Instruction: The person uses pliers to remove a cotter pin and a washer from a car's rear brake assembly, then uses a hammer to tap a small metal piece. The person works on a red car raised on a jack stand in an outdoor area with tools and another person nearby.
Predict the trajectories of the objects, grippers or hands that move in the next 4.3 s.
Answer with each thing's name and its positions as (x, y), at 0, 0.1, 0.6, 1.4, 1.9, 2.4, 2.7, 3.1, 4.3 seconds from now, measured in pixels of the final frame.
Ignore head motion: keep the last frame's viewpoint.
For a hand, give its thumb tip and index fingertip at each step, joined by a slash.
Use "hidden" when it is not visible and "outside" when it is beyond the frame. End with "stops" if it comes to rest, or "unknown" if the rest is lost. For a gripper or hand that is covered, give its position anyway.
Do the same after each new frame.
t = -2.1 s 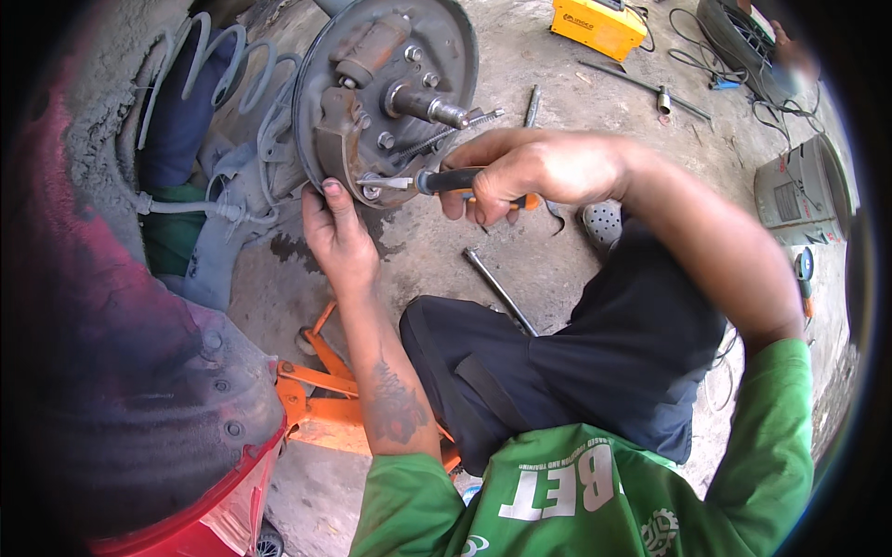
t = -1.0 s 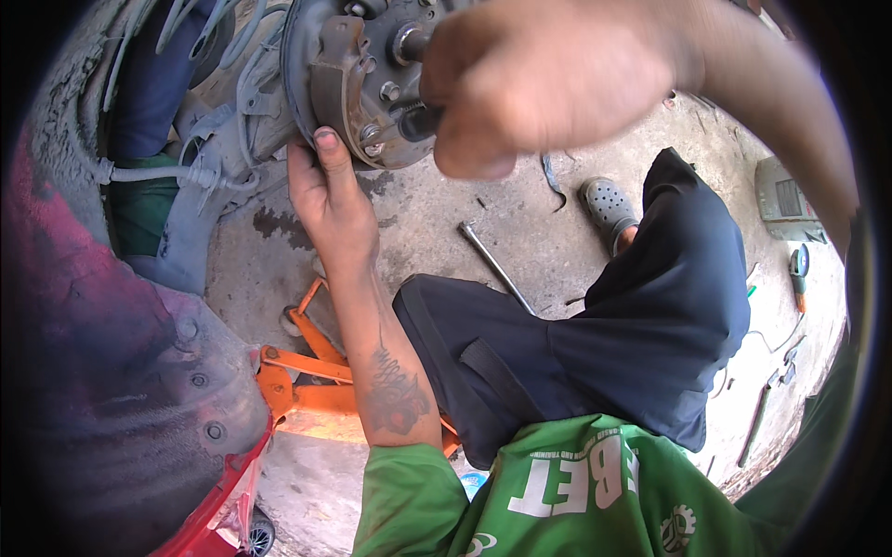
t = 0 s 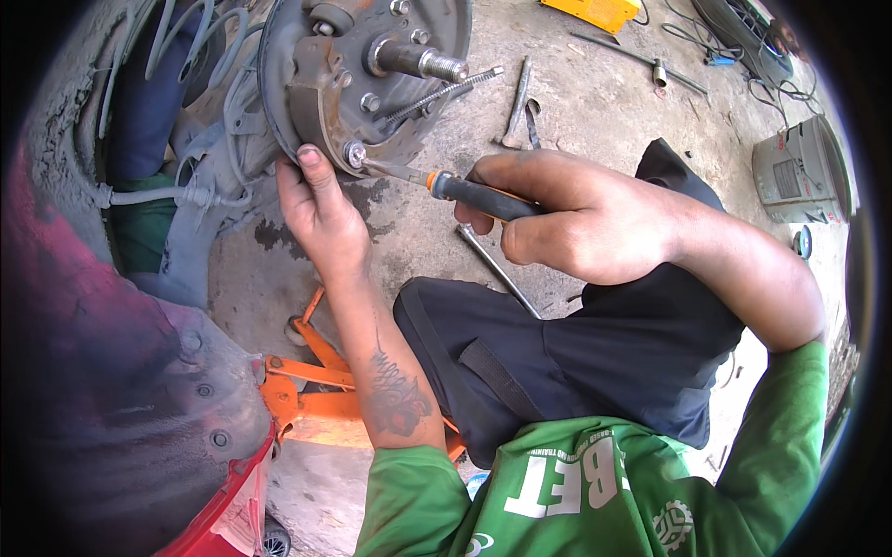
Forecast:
orange and black long-nose pliers: (446, 185) (449, 187) (439, 192) (409, 235) (390, 228) (434, 206) (480, 173) (485, 165) (455, 160)
left hand: (303, 152)/(318, 134) (303, 153)/(318, 134) (300, 154)/(315, 128) (297, 150)/(326, 144) (299, 148)/(328, 150) (306, 144)/(320, 132) (309, 141)/(327, 138) (288, 170)/(297, 146) (288, 177)/(302, 157)
right hand: (522, 247)/(489, 231) (521, 245)/(492, 228) (514, 244)/(500, 221) (440, 298)/(441, 266) (408, 294)/(414, 264) (479, 270)/(463, 259) (550, 251)/(495, 207) (546, 218)/(504, 201) (512, 197)/(504, 196)

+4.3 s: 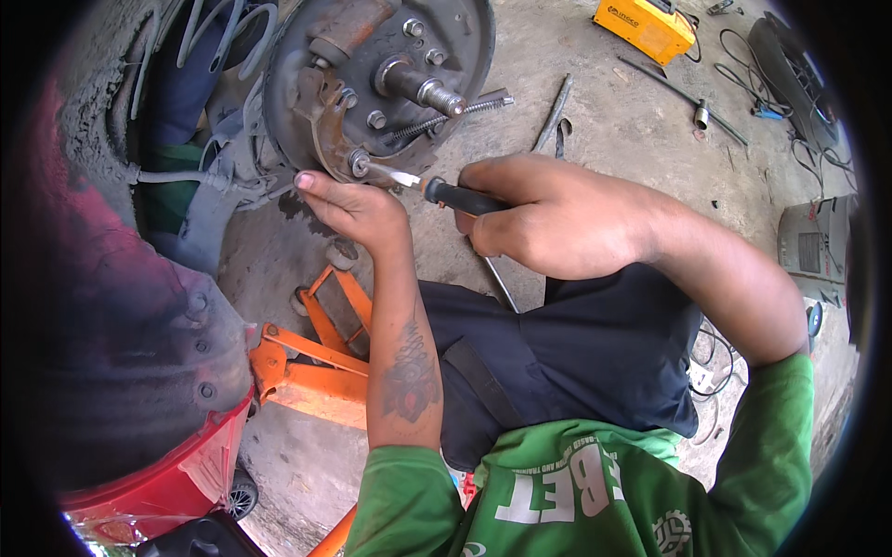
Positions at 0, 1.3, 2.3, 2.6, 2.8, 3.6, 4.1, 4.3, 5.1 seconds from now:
orange and black long-nose pliers: (439, 192) (502, 216) (565, 255) stops
round silver retainer washer: (360, 163) (347, 169) (367, 157) (370, 157) (373, 151) (366, 158) stops
left hand: (296, 179)/(316, 156) (364, 179)/(350, 175) (378, 183)/(334, 167) (380, 182)/(341, 165) (383, 181)/(342, 165) (349, 168)/(331, 138) (346, 171)/(329, 141) stops
right hand: (484, 237)/(485, 230) (534, 239)/(528, 229) (408, 163)/(360, 138) (388, 165)/(361, 145) (393, 160)/(370, 140) (388, 167)/(370, 142) (384, 173)/(362, 148) (382, 172)/(361, 149) (372, 166)/(387, 166)

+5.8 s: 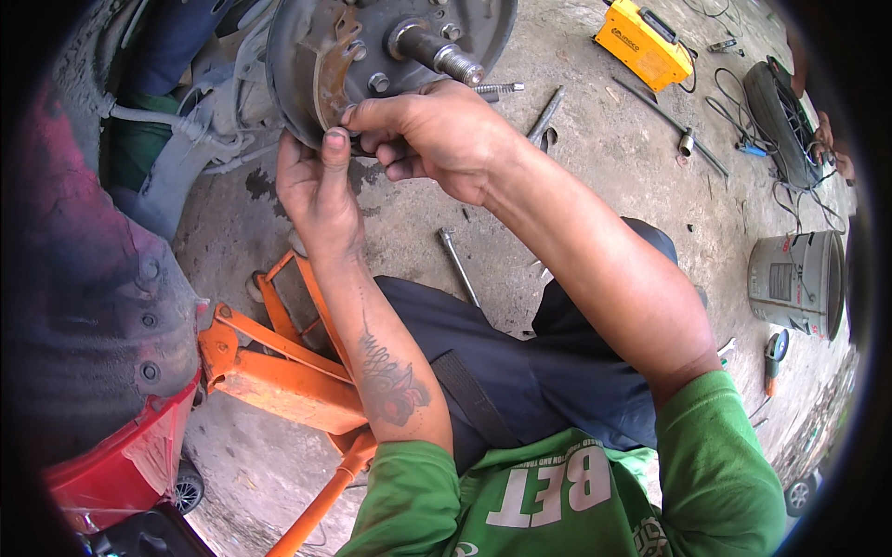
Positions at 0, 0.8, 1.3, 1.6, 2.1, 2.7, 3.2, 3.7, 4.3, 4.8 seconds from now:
orange and black long-nose pliers: (544, 258) (544, 258) (544, 258) (544, 258) (544, 258) (544, 258) (544, 258) (544, 258) (556, 258) (609, 197)
left hand: (335, 132)/(324, 107) (332, 136)/(321, 104) (328, 140)/(316, 103) (322, 140)/(328, 107) (315, 138)/(325, 105) (329, 127)/(339, 100) (331, 118)/(339, 97) (310, 128)/(328, 113) (315, 128)/(329, 102) (344, 100)/(338, 96)
right hand: (348, 121)/(357, 130) (367, 147)/(364, 110) (371, 136)/(362, 112) (366, 144)/(372, 141) (365, 133)/(369, 126) (369, 132)/(368, 132) (387, 132)/(358, 108) (534, 206)/(516, 195) (568, 253)/(568, 238) (634, 234)/(605, 224)

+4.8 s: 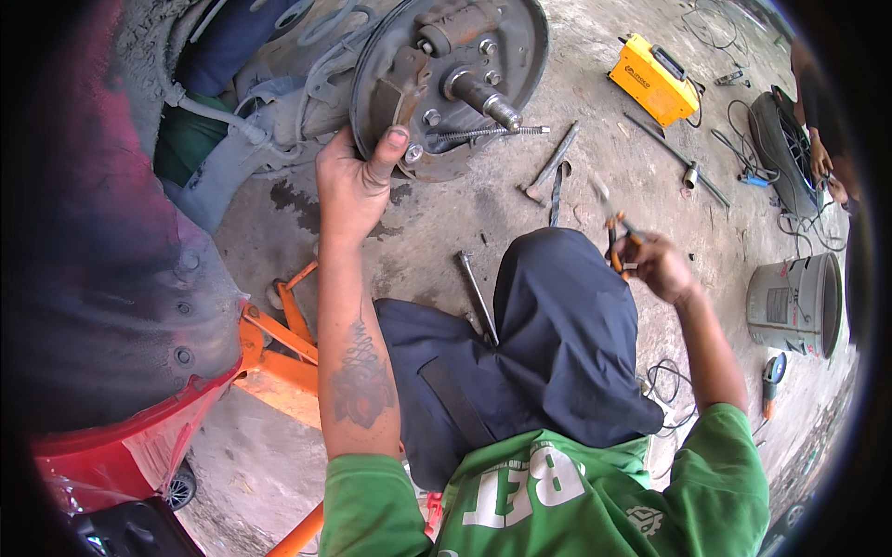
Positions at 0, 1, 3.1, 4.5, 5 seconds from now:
orange and black long-nose pliers: (616, 227) (470, 205) (466, 186) (479, 193) (467, 181)
left hand: (408, 131)/(392, 124) (392, 122)/(391, 122) (396, 124)/(391, 116) (399, 118)/(394, 117) (407, 118)/(397, 111)
right hand: (637, 260)/(612, 251) (497, 233)/(472, 246) (488, 237)/(490, 239) (517, 226)/(499, 237) (511, 223)/(507, 234)

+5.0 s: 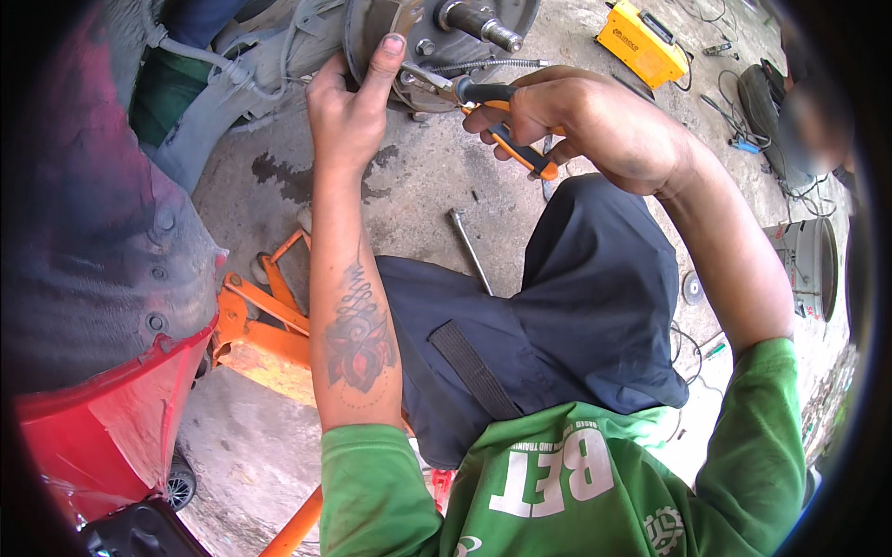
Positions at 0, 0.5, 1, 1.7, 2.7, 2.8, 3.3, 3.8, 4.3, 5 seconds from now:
orange and black long-nose pliers: (468, 97) (454, 112) (682, 160) (613, 208) (637, 216) stops
curved rusty brake shoe: (390, 22) (390, 22) (390, 22) (390, 22) (390, 22) (390, 22) (390, 22) (390, 22) (390, 22) (379, 41)
left hand: (401, 40)/(388, 45) (403, 39)/(389, 45) (396, 41)/(387, 50) (295, 74)/(291, 59) (357, 72)/(324, 63) (372, 79)/(334, 70) (423, 86)/(381, 56) (408, 100)/(380, 63) (414, 106)/(377, 63) (382, 122)/(355, 82)
right hand: (521, 135)/(514, 153) (471, 114)/(491, 138) (707, 218)/(677, 198) (620, 244)/(619, 228) (580, 235)/(582, 234) (594, 218)/(597, 211) (506, 95)/(525, 84) (397, 89)/(407, 93) (429, 76)/(423, 88) (372, 120)/(394, 114)

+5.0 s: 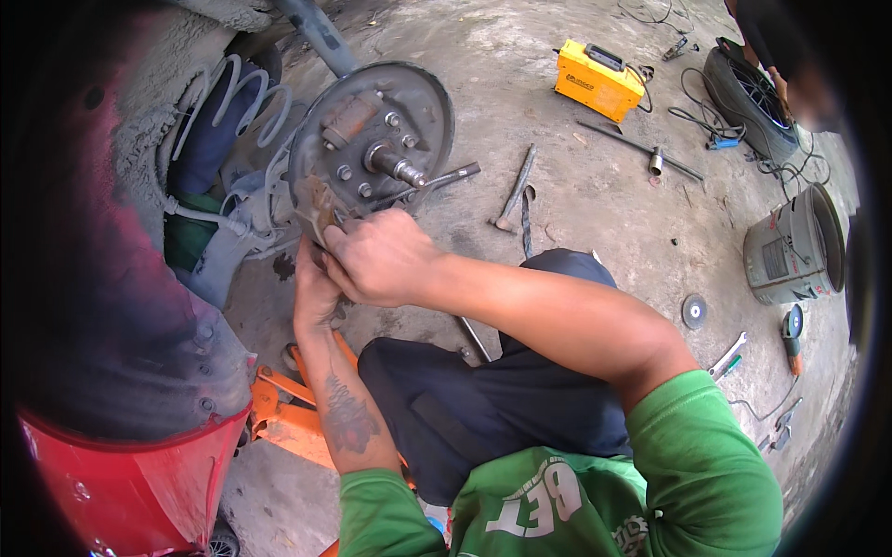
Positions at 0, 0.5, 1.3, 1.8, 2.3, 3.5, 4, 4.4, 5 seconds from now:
curved rusty brake shoe: (321, 209) (450, 160) (637, 272) (647, 258) stops
thin metal hold-down pin: hidden hidden hidden hidden hidden (400, 267) (657, 263) (616, 246) (605, 228)
left hand: (351, 250)/(328, 216) (358, 216)/(335, 197) (316, 216)/(287, 209) (286, 240)/(290, 217) (305, 214)/(300, 208) (387, 284)/(371, 265) (272, 163)/(251, 158) (239, 167)/(220, 176) (211, 191)/(216, 169)
right hand: (334, 262)/(352, 250) (445, 186)/(446, 185) (642, 252)/(646, 255) (661, 290)/(665, 280) (649, 284)/(650, 274) (418, 262)/(413, 254) (647, 257)/(650, 256) (616, 253)/(618, 248) (580, 285)/(582, 273)

